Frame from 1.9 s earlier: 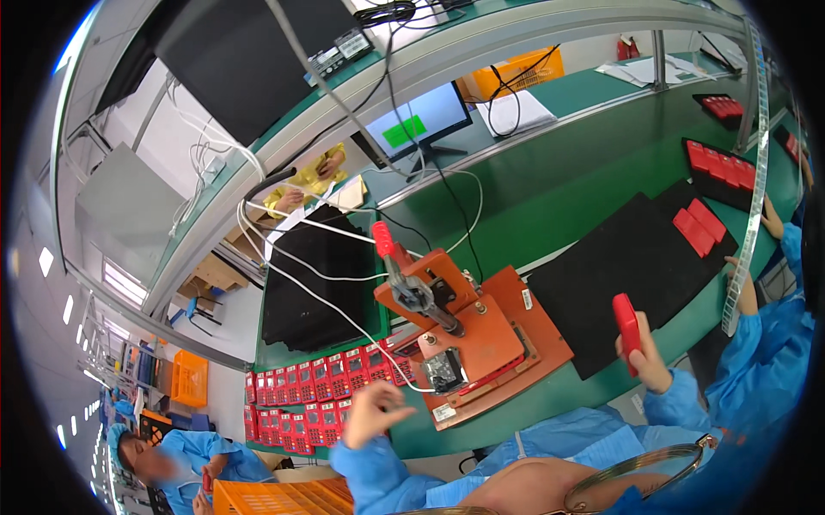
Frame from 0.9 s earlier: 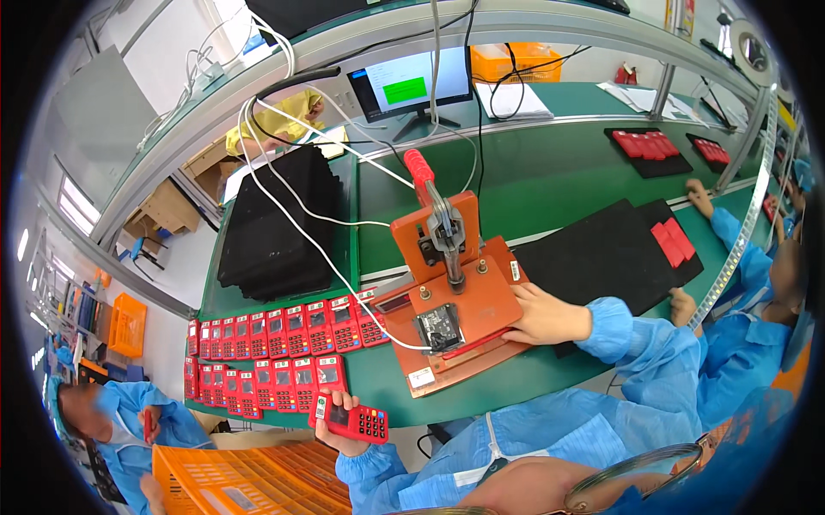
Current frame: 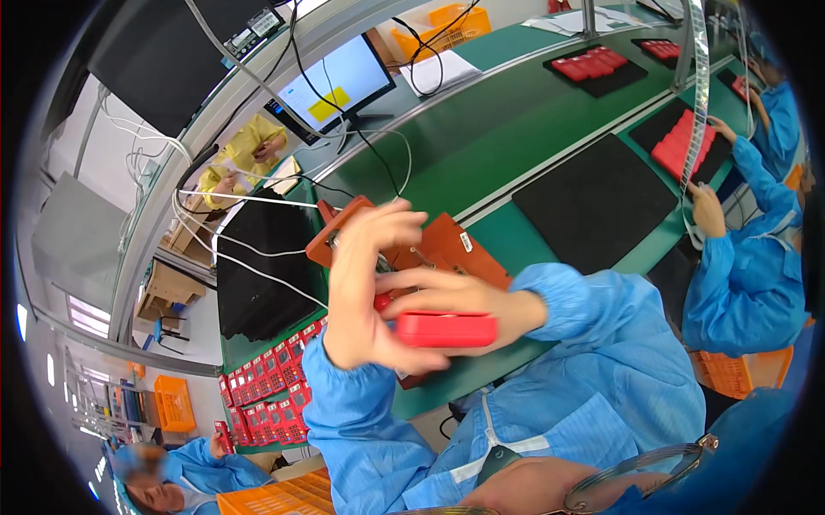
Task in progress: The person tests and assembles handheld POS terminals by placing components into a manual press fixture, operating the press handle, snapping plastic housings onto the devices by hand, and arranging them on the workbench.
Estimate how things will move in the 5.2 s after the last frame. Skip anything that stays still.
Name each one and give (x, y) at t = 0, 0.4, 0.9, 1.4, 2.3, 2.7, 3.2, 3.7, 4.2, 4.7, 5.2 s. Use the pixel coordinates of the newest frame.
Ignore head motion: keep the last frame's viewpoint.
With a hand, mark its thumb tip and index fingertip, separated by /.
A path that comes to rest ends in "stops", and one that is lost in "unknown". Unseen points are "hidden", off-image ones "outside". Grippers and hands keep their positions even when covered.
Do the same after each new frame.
red POS terminal: hidden hidden (439, 325) (439, 325) (385, 362) (365, 428) (369, 406) (491, 339) (567, 248) (522, 265) (430, 340)
red POS terminal: (446, 330) (564, 222) stops
red POS terminal: (331, 390) (331, 390) (385, 377) (359, 395) (439, 325) (432, 325) (432, 325) (432, 325) (432, 325) (430, 328) (345, 430)
press lever with red grip: (384, 301) (390, 293) (310, 197) (310, 197) (310, 197) (310, 197) (403, 307) (392, 289) (302, 199) (283, 217) (283, 217)
left hand: (463, 337)/(421, 247) (434, 268)/(415, 226) (408, 391)/(371, 354) (344, 397)/(348, 390) (373, 382)/(362, 354) (327, 434)/(335, 408) (350, 423)/(338, 386) (454, 315)/(445, 259) (300, 172)/(277, 160) (438, 342)/(411, 312) (327, 428)/(324, 394)
right hand: (431, 351)/(395, 306) (567, 225)/(569, 206) (593, 245)/(593, 211) (515, 354)/(499, 316) (479, 312)/(453, 292) (475, 294)/(453, 278) (393, 341)/(363, 322) (481, 363)/(444, 325) (578, 249)/(552, 235) (535, 288)/(515, 244) (458, 330)/(431, 307)

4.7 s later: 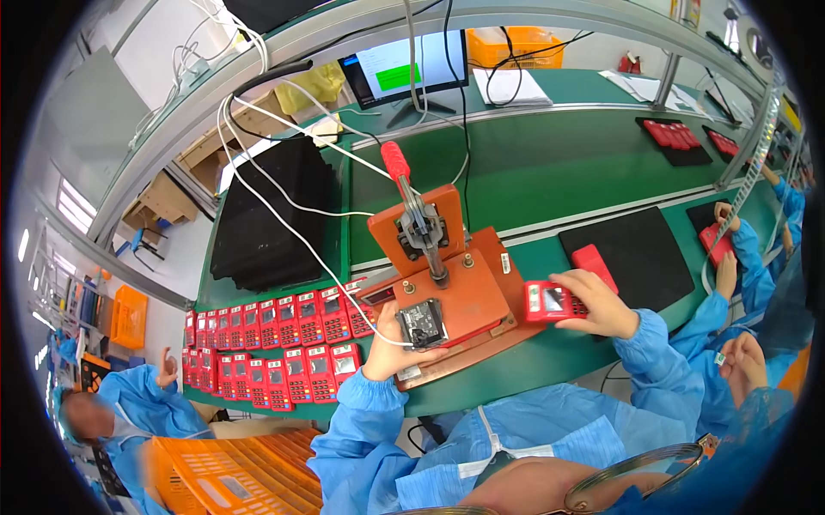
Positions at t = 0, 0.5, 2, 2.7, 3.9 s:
red POS terminal: (557, 303) (440, 349) hidden (463, 333) (462, 330)
red POS terminal: (458, 340) (331, 422) (615, 260) stops
red POS terminal: (346, 367) (346, 367) (346, 367) (346, 367) (547, 355)
press lever with red grip: (394, 161) (394, 161) (476, 296) (391, 158) (391, 158)
left hand: (443, 352)/(425, 314) (301, 411)/(306, 372) (503, 315)/(489, 290) (346, 291)/(332, 276) (440, 349)/(419, 314)
right hand: (557, 328)/(552, 280) (468, 346)/(449, 315) (613, 252)/(621, 234) (600, 331)/(608, 300) (555, 355)/(541, 318)

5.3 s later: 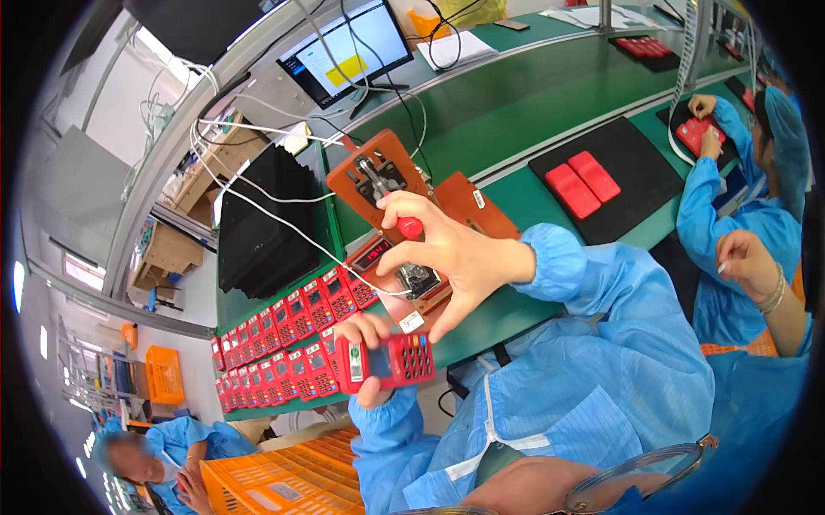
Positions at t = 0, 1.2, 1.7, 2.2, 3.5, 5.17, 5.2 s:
red POS terminal: (385, 362) (565, 316) (588, 298) (541, 304) (545, 219) hidden hidden
red POS terminal: hidden hidden hidden hidden (437, 269) (408, 303) (416, 290)
press lever with red grip: (410, 227) (393, 200) (393, 200) (393, 200) (393, 200) (403, 235) (401, 234)
left hand: (381, 379)/(359, 338) (575, 322)/(572, 271) (584, 287)/(588, 276) (551, 312)/(541, 278) (423, 287)/(411, 264) (448, 310)/(387, 259) (468, 304)/(407, 233)
right hand: (428, 326)/(391, 270) (537, 343)/(567, 284) (658, 324)/(663, 323) (530, 348)/(550, 284) (544, 248)/(531, 207) (415, 324)/(375, 255) (412, 319)/(376, 259)

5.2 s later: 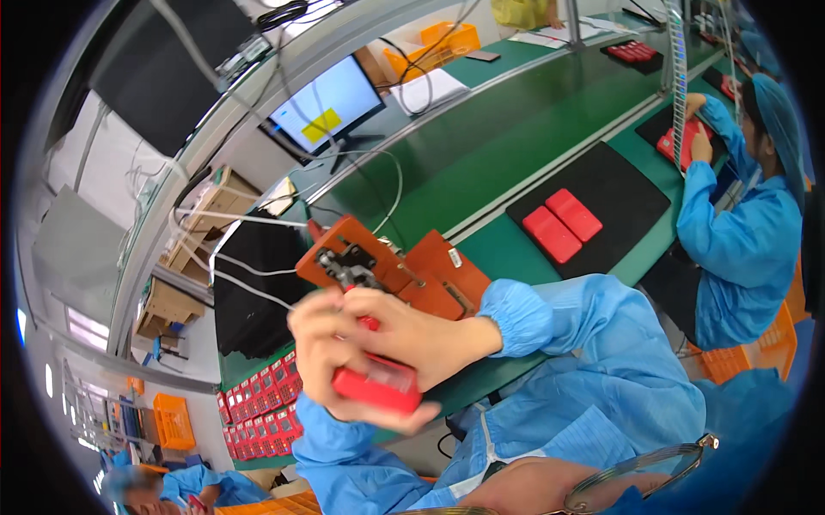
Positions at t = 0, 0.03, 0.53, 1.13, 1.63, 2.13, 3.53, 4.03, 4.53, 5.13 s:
red POS terminal: hidden hidden hidden (431, 335) (431, 335) (431, 335) (357, 416) (377, 385) (592, 165) (601, 182)
red POS terminal: (376, 386) (386, 370) (588, 183) (584, 199) stops
red POS terminal: hidden hidden hidden (371, 381) (371, 383) (463, 383) (431, 334) stops
press lever with red grip: (367, 323) (367, 321) (372, 318) (292, 214) (292, 214) (292, 214) (295, 220) (358, 324) (366, 317) (295, 214)
left hand: (403, 403)/(346, 360) (423, 395)/(361, 336) (451, 352)/(434, 291) (278, 209)/(269, 199) (404, 406)/(384, 378) (438, 393)/(437, 383) (352, 436)/(338, 394) (421, 379)/(354, 353) (425, 347)/(424, 294) (334, 346)/(315, 330)
right hand: (385, 403)/(340, 350) (383, 398)/(342, 351) (585, 192)/(584, 178) (589, 199)/(590, 181) (606, 187)/(614, 166) (476, 424)/(444, 379) (286, 211)/(285, 186) (378, 387)/(343, 345) (591, 176)/(588, 158) (626, 202)/(620, 185)

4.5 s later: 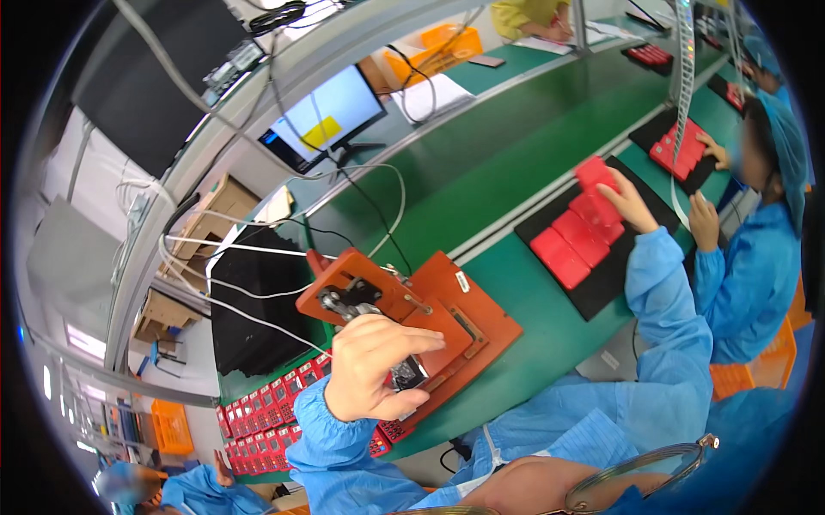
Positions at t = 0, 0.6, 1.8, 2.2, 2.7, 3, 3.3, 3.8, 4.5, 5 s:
red POS terminal: (598, 184) (607, 202) stops
red POS terminal: (436, 363) (436, 363) (436, 361) (374, 410) (375, 450) (385, 415) stops
red POS terminal: (328, 427) (328, 427) (534, 301) (436, 364) stops
black foam mats: hidden hidden hidden hidden (227, 330) (227, 330) (227, 330) (220, 304) (140, 340) (737, 286)
press lever with red grip: (371, 357) (293, 248) (293, 248) (293, 248) (293, 248) (322, 281) (400, 343) (397, 345) hidden hidden
left hand: (434, 393)/(431, 334) (337, 374)/(317, 359) (420, 380)/(386, 357) (347, 424)/(343, 399) (342, 433)/(351, 416) (364, 390)/(357, 383) (282, 326)/(249, 313) (233, 343)/(215, 335) outside/(162, 506) (433, 328)/(404, 264)
right hand: (596, 194)/(593, 176) (631, 220)/(625, 203) (544, 294)/(518, 296) (446, 367)/(425, 345) (382, 242)/(365, 222) (336, 316)/(303, 317) (386, 374)/(364, 385) (386, 382)/(375, 386) (420, 447)/(330, 357) (671, 220)/(652, 215)

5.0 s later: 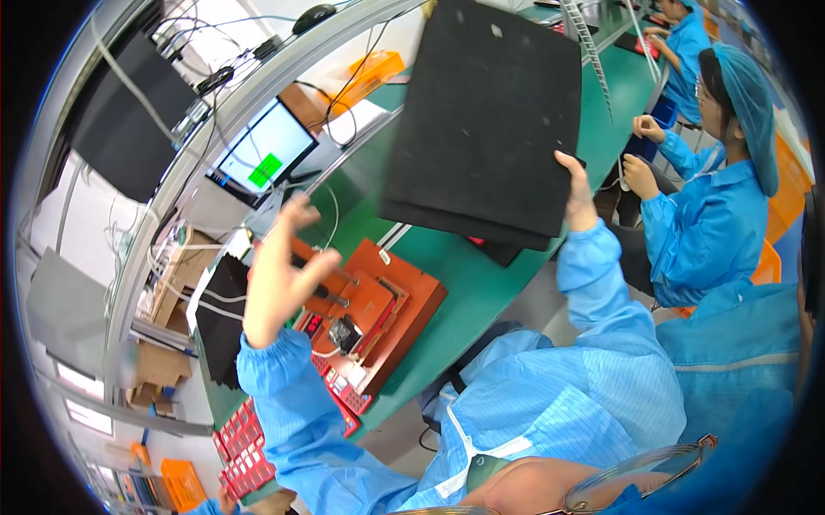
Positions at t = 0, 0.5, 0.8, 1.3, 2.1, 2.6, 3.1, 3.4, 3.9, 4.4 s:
red POS terminal: (347, 390) (347, 390) (347, 390) (346, 383) (310, 396) (440, 261) (368, 333) (368, 326) stops
red POS terminal: (370, 322) (370, 322) (370, 322) (370, 322) (370, 322) (379, 325) (314, 413) (326, 441) (298, 389) (345, 292)
black foam mats: (487, 122) (538, 102) (499, 114) stops
press lever with red grip: hidden (232, 239) (244, 233) (244, 233) (244, 233) (244, 233) (244, 233) (244, 233) (228, 259) (303, 286)
left hand: (333, 258)/(307, 217) (233, 203)/(215, 185) (340, 395)/(305, 382) (385, 397)/(354, 391) (319, 405)/(318, 398) (378, 354)/(341, 333) (291, 436)/(294, 406) (301, 460)/(305, 435) (305, 424)/(287, 392) (367, 311)/(327, 254)
right hand: (555, 154)/(536, 156) (601, 117)/(595, 114) (602, 157)/(604, 145) (424, 311)/(407, 277) (432, 364)/(406, 338) (471, 262)/(446, 274) (381, 339)/(360, 328) (402, 313)/(379, 302) (245, 278)/(233, 278) (368, 339)/(326, 306)

